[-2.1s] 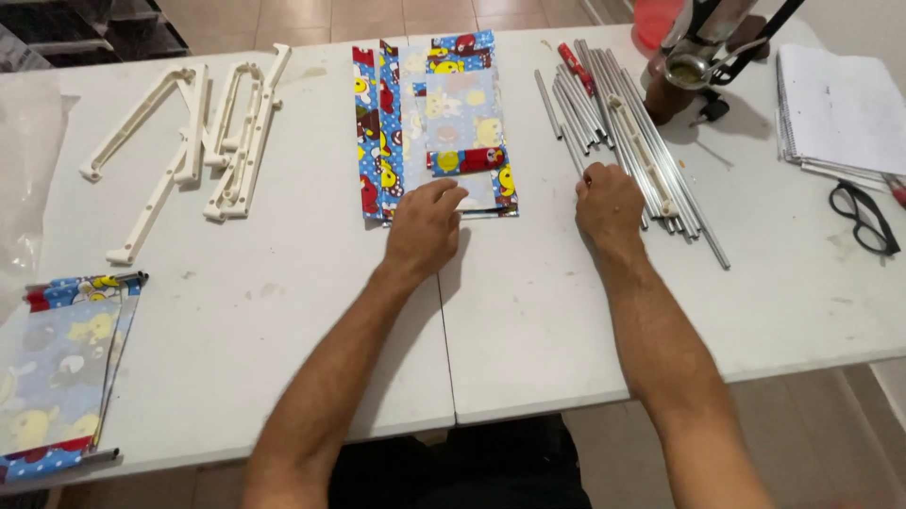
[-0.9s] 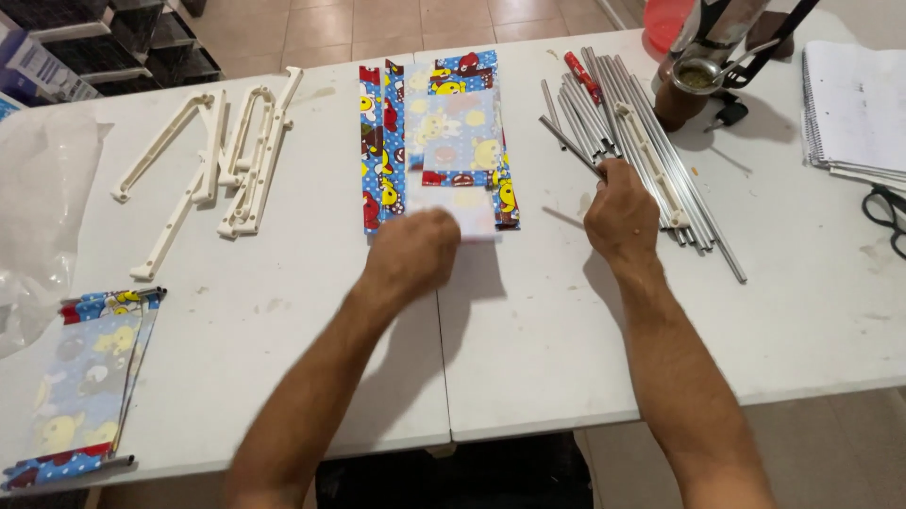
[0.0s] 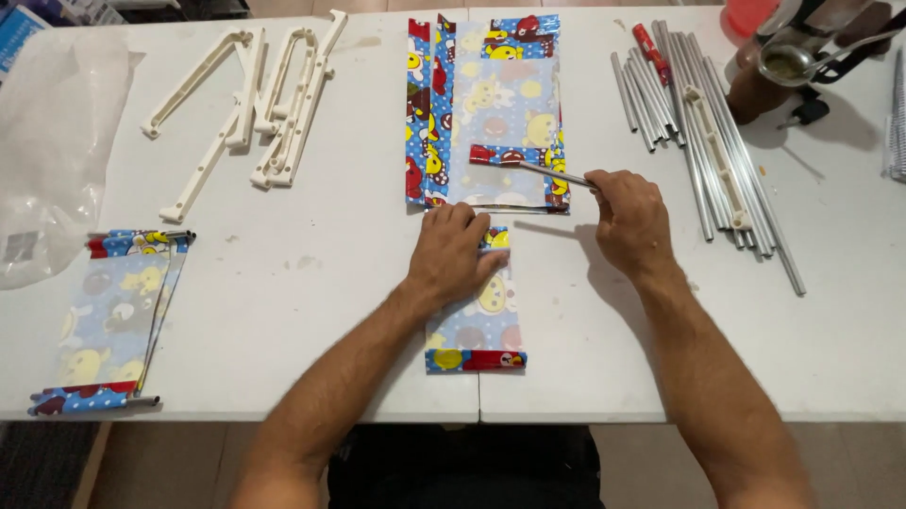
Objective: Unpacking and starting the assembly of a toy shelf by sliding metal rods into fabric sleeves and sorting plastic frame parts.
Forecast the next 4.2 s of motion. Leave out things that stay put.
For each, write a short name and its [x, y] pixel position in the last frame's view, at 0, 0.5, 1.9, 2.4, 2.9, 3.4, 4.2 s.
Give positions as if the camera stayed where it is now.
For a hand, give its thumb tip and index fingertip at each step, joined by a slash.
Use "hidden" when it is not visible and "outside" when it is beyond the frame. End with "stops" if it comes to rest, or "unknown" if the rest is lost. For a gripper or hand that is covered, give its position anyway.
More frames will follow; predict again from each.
small cartoon-print fabric panel: [474, 300] [482, 300] [460, 314] [454, 317] [461, 311] stops
short metal rod: [556, 174] [549, 193] [526, 232] stops
left hand: [508, 256]/[487, 226] [496, 249]/[484, 219] [501, 258]/[483, 239] [488, 246]/[486, 240] [477, 243]/[482, 239] [481, 248]/[485, 242] [483, 240]/[485, 238]
right hand: [599, 191]/[588, 185] [590, 199]/[577, 194] [550, 222]/[553, 223] [550, 226]/[556, 220] [550, 222]/[558, 218] [548, 226]/[553, 220] [552, 219]/[561, 215]

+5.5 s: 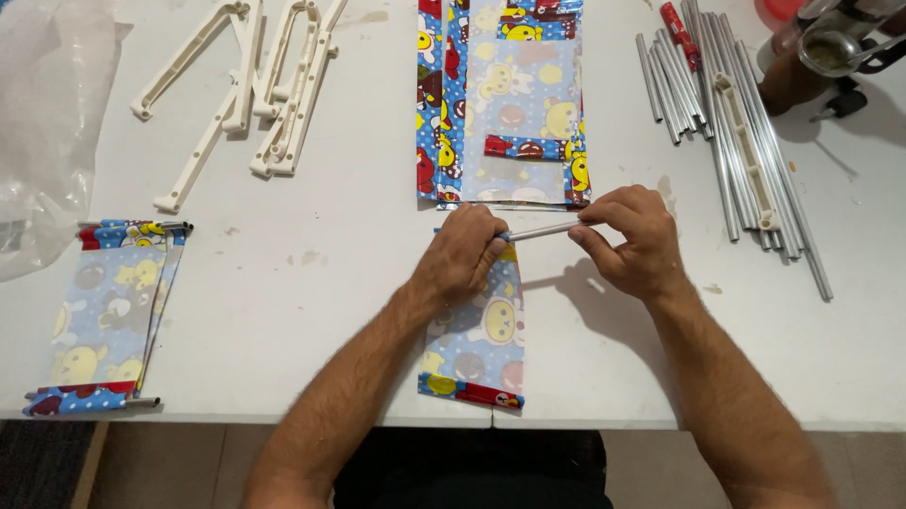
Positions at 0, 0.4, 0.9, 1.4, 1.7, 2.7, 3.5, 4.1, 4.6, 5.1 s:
small cartoon-print fabric panel: [476, 318] [473, 310] [470, 301] [480, 310] [481, 303] [468, 322] [450, 292] [457, 295] [456, 297] [459, 309]
short metal rod: [546, 230] [545, 229] [537, 238] [504, 241] [452, 235] [455, 237] [457, 222] [461, 229] stops
short metal rod: [648, 81] [648, 81] [648, 81] [648, 81] [648, 81] [638, 123] [556, 295] [513, 373] [526, 372] [506, 397]
left hand: [503, 237]/[507, 237] [508, 241]/[505, 230] [514, 240]/[511, 235] [527, 241]/[525, 240] [500, 226]/[515, 212] [496, 394]/[495, 387] [455, 343]/[449, 343] [460, 344]/[450, 342] [471, 357]/[468, 336] [492, 379]/[480, 371]
right hand: [572, 225]/[577, 218] [572, 223]/[578, 217] [556, 238]/[561, 226] [526, 280]/[528, 207] [567, 186]/[590, 133] [637, 158]/[648, 154] [591, 307]/[582, 296] [544, 381]/[538, 367] [559, 365]/[552, 361] [549, 378]/[548, 363]

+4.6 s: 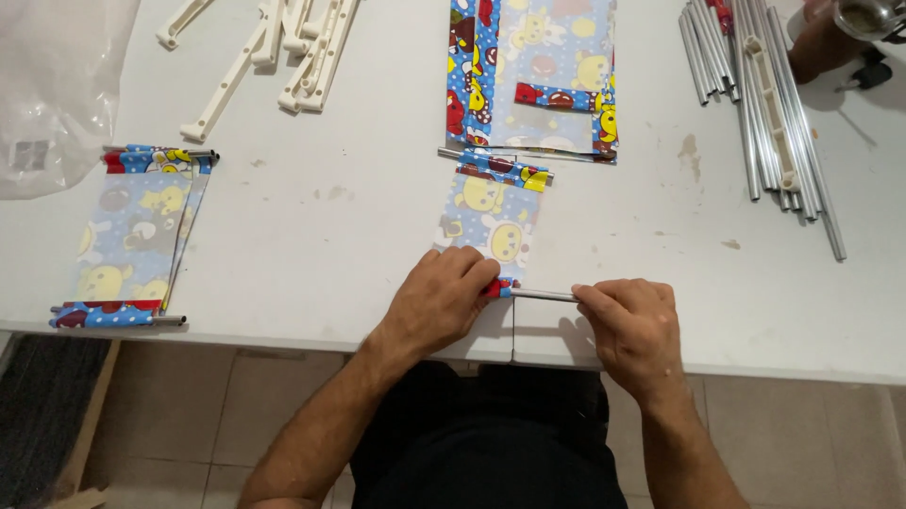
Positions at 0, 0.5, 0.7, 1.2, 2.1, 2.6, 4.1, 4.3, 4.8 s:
small cartoon-print fabric panel: [490, 223] [492, 236] [495, 244] [439, 222] [143, 229] stops
small cartoon-print fabric panel: [563, 40] [563, 40] [563, 40] [563, 40] [563, 40] [563, 40] [530, 139] [496, 217] [484, 257]
short metal rod: [494, 164] [496, 165] [493, 173] [482, 175] [158, 149] [171, 141] stops
short metal rod: [555, 296] [535, 318] [506, 322] [389, 264] [112, 318] [119, 299] stops
short metal rod: hidden hidden hidden hidden hidden hidden [657, 112] [629, 113] [581, 144]
left hand: [496, 290]/[494, 271] [515, 313]/[503, 306] [531, 324]/[522, 318] [420, 282]/[419, 290] [150, 314]/[163, 278] [473, 214]/[495, 197] [547, 206]/[551, 201] [506, 303]/[531, 274] [532, 202]/[521, 151]
right hand: [583, 298]/[576, 294] [573, 309]/[571, 297] [561, 314]/[561, 275] [526, 325]/[512, 284] [489, 332]/[483, 299] [648, 180]/[656, 161] [693, 147]/[683, 140] [658, 140]/[647, 146] [617, 165]/[604, 151]

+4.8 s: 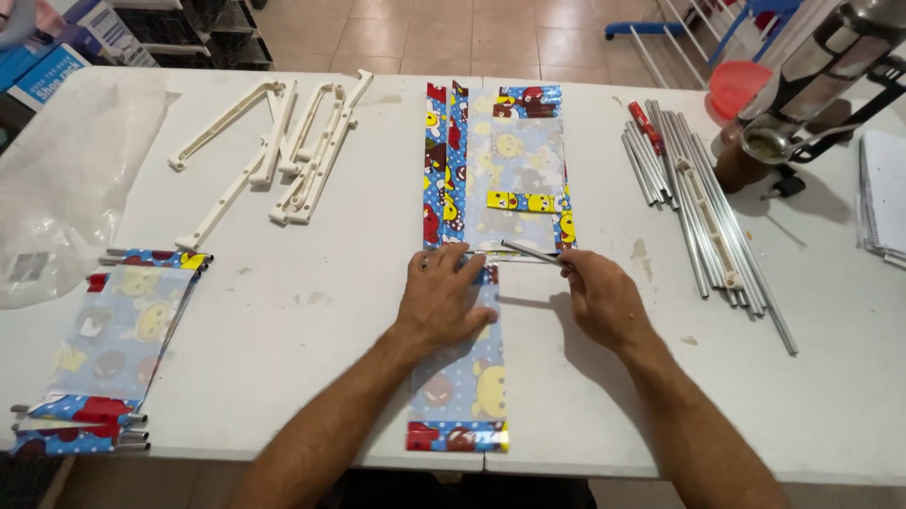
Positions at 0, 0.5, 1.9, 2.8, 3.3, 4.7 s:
small cartoon-print fabric panel: [457, 356] [471, 383] [462, 386] [464, 384] [466, 385] [457, 358]
short metal rod: [538, 253] [530, 277] [530, 285] [534, 291] [537, 298] [459, 270]
left hand: [496, 307]/[484, 260] [499, 305]/[493, 276] [501, 303]/[491, 291] [498, 299]/[493, 295] [502, 300]/[497, 297] [478, 274]/[492, 258]
right hand: [572, 272]/[559, 259] [563, 272]/[552, 264] [553, 280]/[557, 280] [553, 288]/[559, 280] [545, 293]/[551, 279] [642, 221]/[654, 214]

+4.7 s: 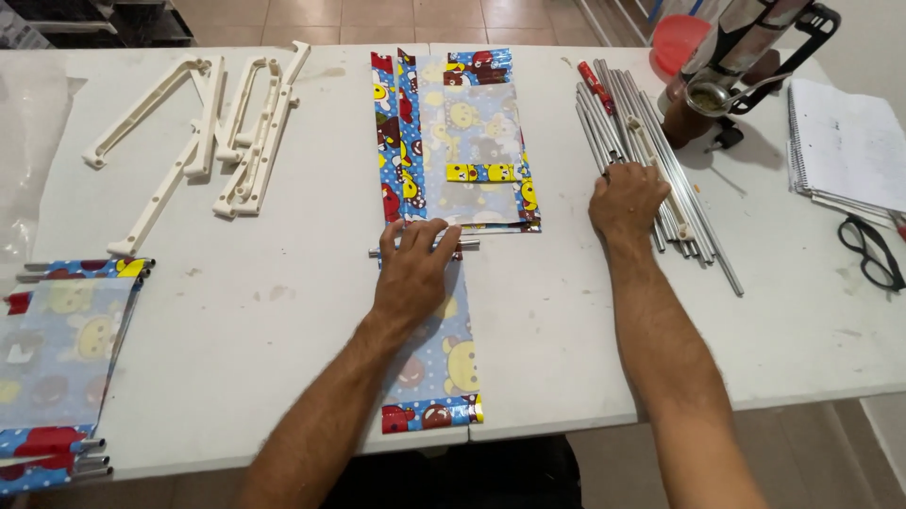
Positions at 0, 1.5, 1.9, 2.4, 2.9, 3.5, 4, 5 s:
small cartoon-print fabric panel: [430, 336] [419, 330] [416, 327] [413, 326] [413, 327] [421, 332] [348, 314] [104, 352]
short metal rod: [425, 249] [418, 260] [408, 260] [404, 263] [402, 264] [413, 263] [394, 266] [183, 299]
short metal rod: [595, 141] [516, 380] [501, 388] [516, 382] [509, 390] [455, 410] [302, 364] [26, 446]
left hand: [444, 251]/[457, 233] [448, 408]/[445, 384] [458, 408]/[453, 382] [450, 401]/[449, 386] [448, 400]/[451, 387] [466, 410]/[455, 409] [331, 377]/[336, 381] [126, 375]/[138, 354]
right hand: [598, 183]/[609, 176] [557, 380]/[545, 373] [533, 390]/[526, 382] [551, 396]/[545, 389] [548, 395]/[539, 389] [502, 404]/[491, 379] [472, 433]/[457, 379] [496, 353]/[481, 320]

